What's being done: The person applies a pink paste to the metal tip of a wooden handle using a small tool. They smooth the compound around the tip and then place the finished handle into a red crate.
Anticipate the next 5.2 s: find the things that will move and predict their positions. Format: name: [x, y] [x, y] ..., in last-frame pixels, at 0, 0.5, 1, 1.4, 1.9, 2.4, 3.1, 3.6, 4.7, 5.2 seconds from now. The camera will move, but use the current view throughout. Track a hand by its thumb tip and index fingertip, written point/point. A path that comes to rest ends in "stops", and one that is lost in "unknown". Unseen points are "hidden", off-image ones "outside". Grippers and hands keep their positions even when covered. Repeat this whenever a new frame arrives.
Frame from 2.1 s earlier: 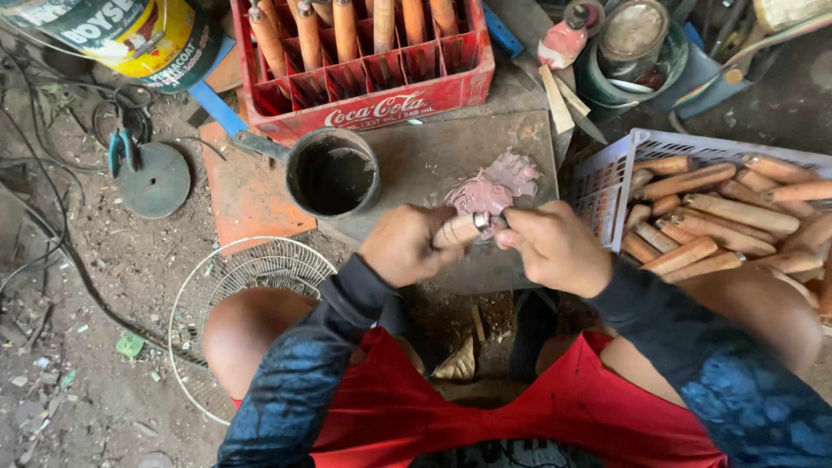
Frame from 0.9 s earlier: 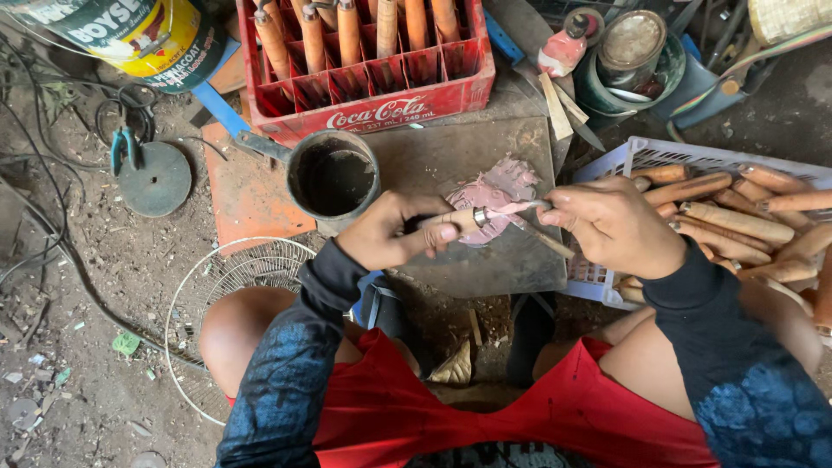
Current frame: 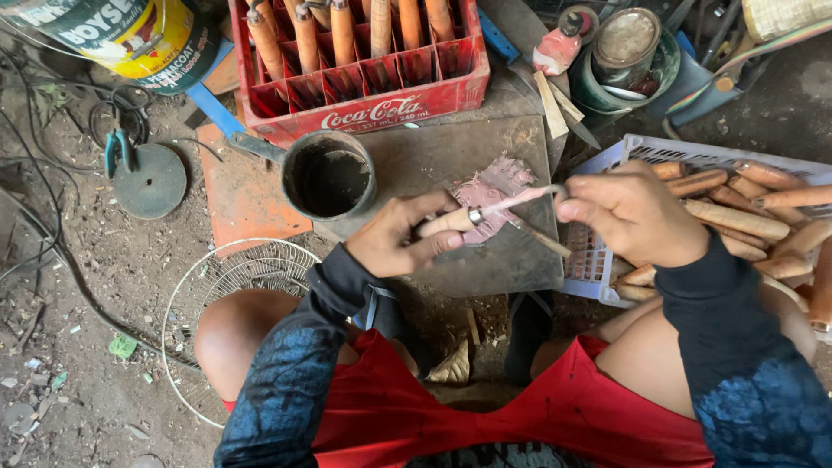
wooden handle with metal ferrule: [439, 225] [437, 217] [438, 222] [443, 223] [447, 236] [457, 214] [454, 218] [446, 210] [437, 211] [433, 211]
bent metal rod: [547, 190] [558, 186] [536, 199] [513, 214] [498, 231] [513, 208] [501, 211] [499, 204] [515, 209] [518, 214]
left hand: [459, 244]/[462, 228] [452, 229]/[459, 216] [457, 233]/[464, 222] [457, 239]/[462, 212] [464, 245]/[469, 237] [470, 228]/[459, 191] [473, 237]/[471, 207] [460, 224]/[452, 201] stops
right hand: [563, 207]/[576, 209] [579, 201]/[582, 209] [549, 217]/[564, 222] [523, 230]/[532, 231] [505, 243]/[516, 243] [516, 223]/[531, 227] [505, 227]/[523, 229] [501, 227]/[516, 228] [536, 231]/[553, 233] [546, 235]/[557, 234]

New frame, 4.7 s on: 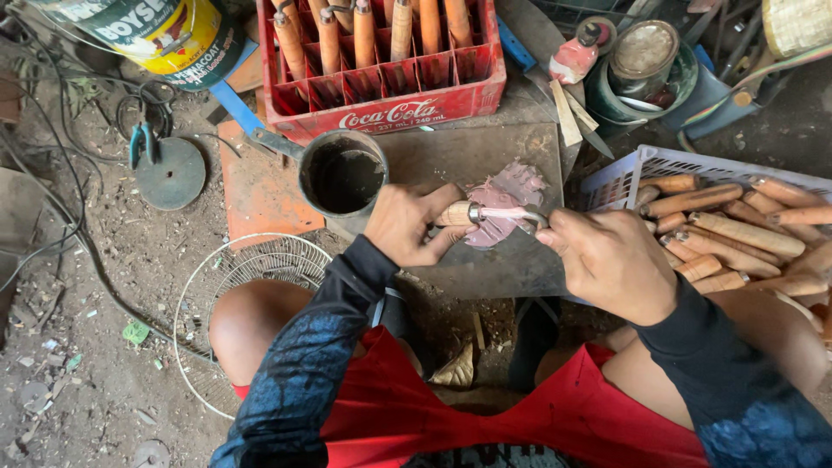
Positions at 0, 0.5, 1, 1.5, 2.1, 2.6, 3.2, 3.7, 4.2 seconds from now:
wooden handle with metal ferrule: [449, 214] [445, 214] [440, 208] [441, 213] [444, 216] [443, 211] [468, 241] [449, 238] [444, 231]
bent metal rod: [526, 214] [530, 219] [546, 210] [541, 215] [541, 211] [536, 207] [508, 245] [500, 244] [507, 247]
left hand: [468, 231]/[458, 205] [466, 230]/[458, 205] [462, 225]/[454, 203] [461, 230]/[452, 205] [460, 234]/[454, 205] [453, 227]/[448, 200] [483, 256]/[469, 229] [470, 263]/[473, 227] [464, 240]/[460, 224]
right hand: [547, 237]/[564, 240] [557, 242]/[568, 241] [574, 234]/[582, 238] [558, 232]/[578, 244] [554, 230]/[571, 237] [536, 236]/[545, 259] [505, 261]/[509, 265] [514, 251]/[520, 242] [507, 259]/[511, 259]

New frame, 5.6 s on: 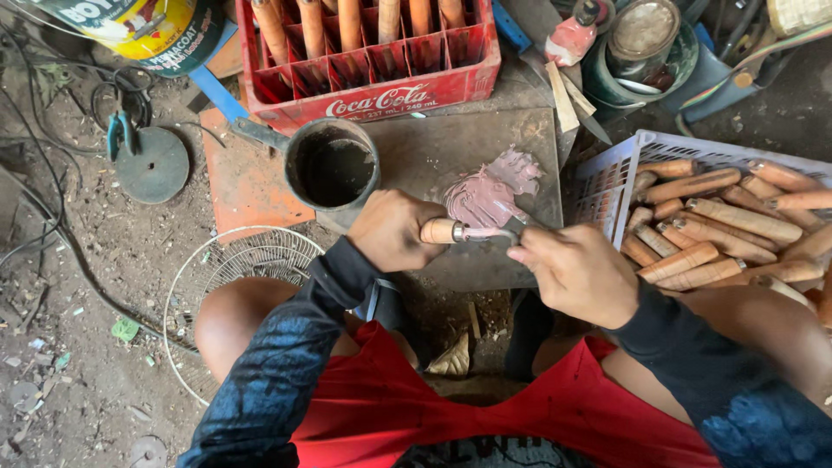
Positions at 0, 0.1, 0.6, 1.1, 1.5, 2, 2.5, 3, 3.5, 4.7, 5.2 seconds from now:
wooden handle with metal ferrule: [432, 230] [430, 229] [429, 232] [425, 228] [453, 243] [470, 259] [471, 265] [472, 273] [467, 262] [460, 234] [407, 176]
bent metal rod: [504, 233] [509, 233] [517, 234] [543, 215] [499, 234] [490, 242] [487, 249] [487, 256] [486, 250] [555, 219] [568, 144]
left hand: [441, 245]/[444, 235] [439, 242]/[438, 234] [439, 246]/[437, 236] [430, 241]/[430, 231] [475, 268]/[483, 260] [500, 288]/[468, 286] [504, 296]/[470, 294] [501, 310]/[469, 301] [498, 296]/[476, 286] [477, 247]/[479, 229] [444, 190]/[450, 157]
right hand: [516, 255]/[535, 257] [521, 253]/[538, 254] [536, 253]/[557, 256] [561, 237]/[579, 244] [548, 216]/[531, 192] [542, 214]/[524, 195] [538, 213]/[516, 197] [546, 217]/[514, 215] [531, 240]/[513, 230] [600, 213]/[597, 209] [597, 178]/[616, 176]

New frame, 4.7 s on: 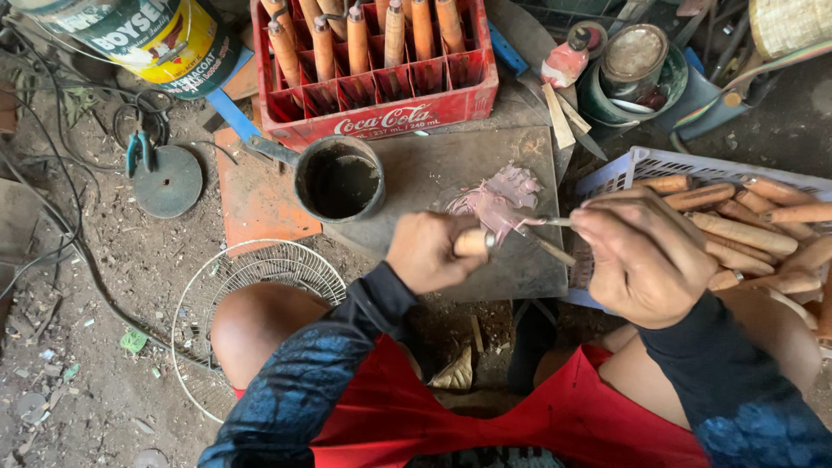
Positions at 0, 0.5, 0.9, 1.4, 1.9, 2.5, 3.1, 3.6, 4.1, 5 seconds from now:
wooden handle with metal ferrule: [464, 242] [414, 186] [401, 189] [400, 190] [405, 192] [434, 206] [451, 217] [452, 240] [454, 249] [459, 255]
bent metal rod: [551, 222] [563, 156] [540, 166] [533, 170] [537, 169] [539, 169] [550, 190] [520, 232] [505, 252] [509, 259]
left hand: [481, 254]/[482, 237] [449, 199]/[454, 168] [434, 195]/[441, 170] [431, 198]/[441, 172] [431, 208]/[442, 173] [457, 222]/[457, 193] [469, 232]/[453, 207] [477, 265]/[477, 226] [467, 255]/[468, 241] [474, 268]/[473, 259]
right hand: [593, 217]/[590, 212] [591, 187]/[609, 185] [563, 199]/[564, 199] [554, 202]/[556, 204] [558, 200]/[563, 203] [562, 203]/[571, 209] [570, 213]/[577, 212] [540, 239]/[546, 235] [531, 266]/[523, 255] [533, 266]/[526, 256]

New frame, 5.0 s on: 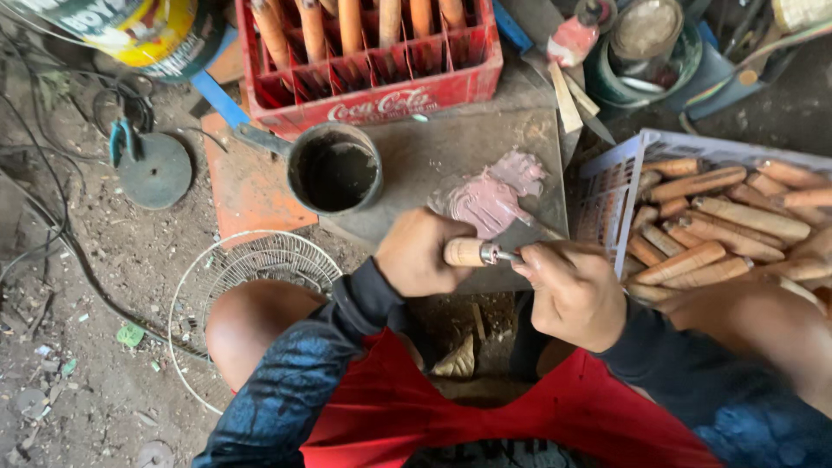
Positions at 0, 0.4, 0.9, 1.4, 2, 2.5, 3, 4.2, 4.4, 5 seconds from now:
wooden handle with metal ferrule: [456, 251] [454, 250] [442, 217] [452, 238] [459, 246] [444, 184] [436, 166] [492, 269] [491, 266] [459, 196]
bent metal rod: [510, 256] [508, 254] [503, 217] [500, 225] [513, 231] [450, 142] [419, 96] [520, 230] [520, 226] [418, 120]
left hand: [472, 264]/[471, 255] [466, 253]/[463, 242] [458, 232]/[453, 224] [490, 255]/[485, 250] [482, 258]/[479, 260] [461, 194]/[458, 181] [458, 169]/[445, 152] [522, 283]/[517, 287] [517, 284]/[513, 287] [460, 166]/[466, 166]
right hand: [535, 263]/[527, 253] [519, 255]/[527, 264] [521, 223]/[522, 165] [505, 240]/[506, 254] [509, 234]/[516, 255] [552, 161]/[552, 119] [508, 197]/[507, 161] [515, 195]/[505, 197] [516, 200]/[517, 185] [500, 196]/[490, 164]

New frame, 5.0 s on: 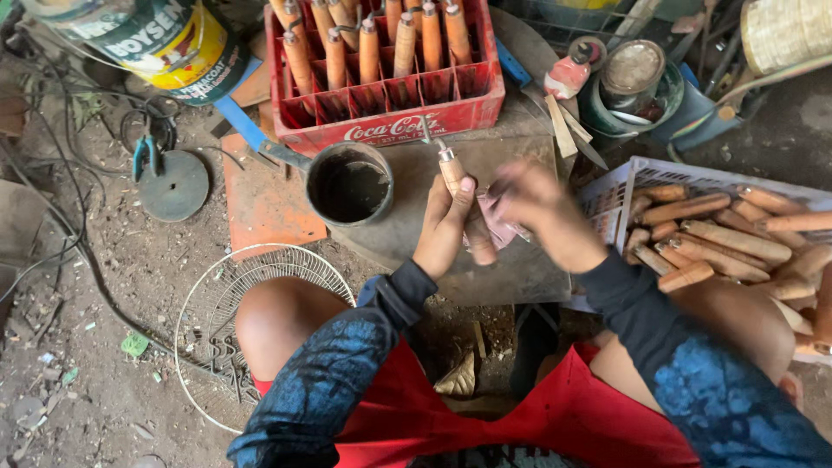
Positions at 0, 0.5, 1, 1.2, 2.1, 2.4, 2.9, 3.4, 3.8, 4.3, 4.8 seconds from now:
wooden handle with metal ferrule: [465, 205] [547, 154] [511, 176] [465, 196] [482, 247] [449, 217] [325, 147] [356, 148] [422, 204] [467, 228] [471, 225]
bent metal rod: [430, 137] [495, 107] [481, 107] [469, 145] [515, 212] [435, 156] [295, 57] [334, 58] [427, 110] [471, 159] [475, 160]
left hand: [467, 178]/[472, 179] [492, 211]/[499, 206] [489, 194]/[495, 181] [489, 192]/[495, 184] [512, 258]/[497, 275] [481, 226]/[480, 219] [343, 135]/[338, 129] [384, 144]/[370, 128] [440, 200]/[445, 196] [490, 230]/[491, 211] [493, 230]/[490, 218]
right hand: [504, 204]/[495, 176] [521, 178]/[536, 189] [499, 201]/[499, 195] [464, 240]/[461, 219] [518, 191]/[530, 189] [528, 170]/[512, 139] [350, 133]/[328, 149] [416, 156]/[398, 135] [462, 322]/[453, 303] [516, 247]/[500, 195] [514, 255]/[499, 193]

